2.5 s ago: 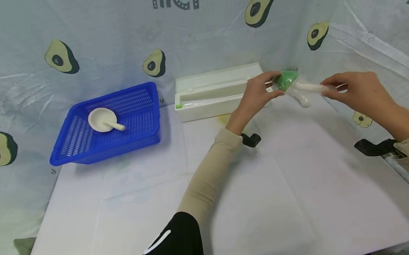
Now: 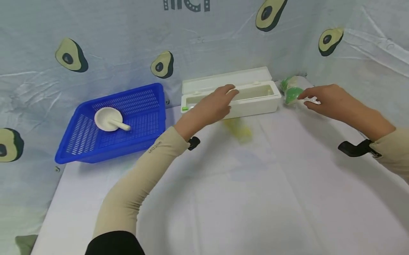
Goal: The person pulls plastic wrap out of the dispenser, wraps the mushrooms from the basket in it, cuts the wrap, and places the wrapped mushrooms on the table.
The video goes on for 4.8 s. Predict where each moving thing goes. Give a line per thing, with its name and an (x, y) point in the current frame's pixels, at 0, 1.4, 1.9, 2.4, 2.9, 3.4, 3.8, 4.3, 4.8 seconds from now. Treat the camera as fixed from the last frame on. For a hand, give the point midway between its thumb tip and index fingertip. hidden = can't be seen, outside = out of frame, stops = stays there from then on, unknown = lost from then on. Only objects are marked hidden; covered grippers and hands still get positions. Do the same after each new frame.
sheet of clear plastic wrap: (249, 100) (249, 100) (228, 102) (229, 101) (227, 100) (234, 96) (233, 94) (228, 96) (228, 97)
left hand: (232, 101) (204, 99) (204, 104) (205, 105) (203, 98) (214, 98) (205, 97) (193, 98) (195, 103)
right hand: (299, 102) (249, 94) (247, 97) (249, 95) (250, 95) (253, 91) (255, 87) (254, 90) (254, 94)

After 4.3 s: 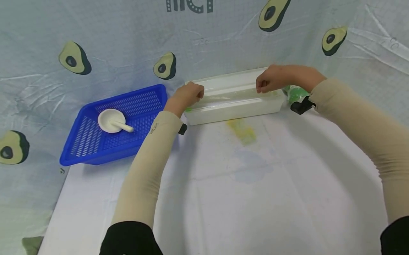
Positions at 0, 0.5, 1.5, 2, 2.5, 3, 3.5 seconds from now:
left hand: (196, 99) (198, 103) (196, 98) (195, 98) (198, 97) (194, 93) (190, 84)
right hand: (257, 91) (257, 94) (263, 88) (264, 88) (264, 88) (267, 79) (270, 65)

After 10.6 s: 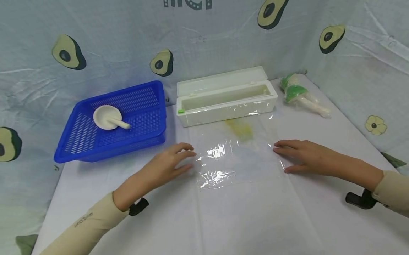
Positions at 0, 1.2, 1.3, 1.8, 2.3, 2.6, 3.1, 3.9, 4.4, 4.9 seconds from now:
red-capped toy mushroom: (110, 118) (110, 118) (110, 118) (109, 116) (110, 119) (103, 111) (106, 100) (140, 101) (211, 127) (225, 142)
left hand: (190, 159) (87, 110) (86, 112) (94, 116) (97, 116) (92, 109) (95, 96) (128, 97) (202, 124) (219, 135)

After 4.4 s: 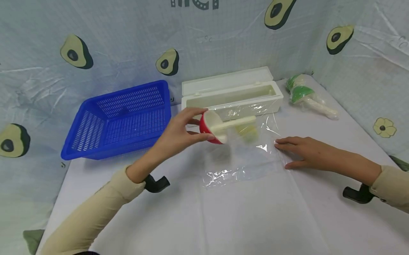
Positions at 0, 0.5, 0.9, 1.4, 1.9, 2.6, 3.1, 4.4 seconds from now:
red-capped toy mushroom: (217, 127) (230, 143) (228, 141) (228, 141) (228, 141) (228, 141) (228, 141) (233, 126)
sheet of clear plastic wrap: (242, 152) (242, 152) (242, 152) (244, 151) (243, 138) (246, 123) stops
left hand: (207, 124) (224, 135) (215, 152) (208, 181) (203, 153) (200, 112) (209, 120) (217, 120)
right hand: (278, 157) (278, 156) (279, 157) (285, 168) (285, 176) (279, 122) (272, 126) (246, 130)

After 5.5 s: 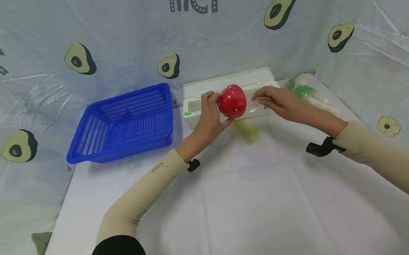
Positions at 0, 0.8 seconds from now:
red-capped toy mushroom: (235, 102) (219, 76)
sheet of clear plastic wrap: (252, 107) (237, 78)
left hand: (226, 108) (212, 80)
right hand: (254, 101) (241, 68)

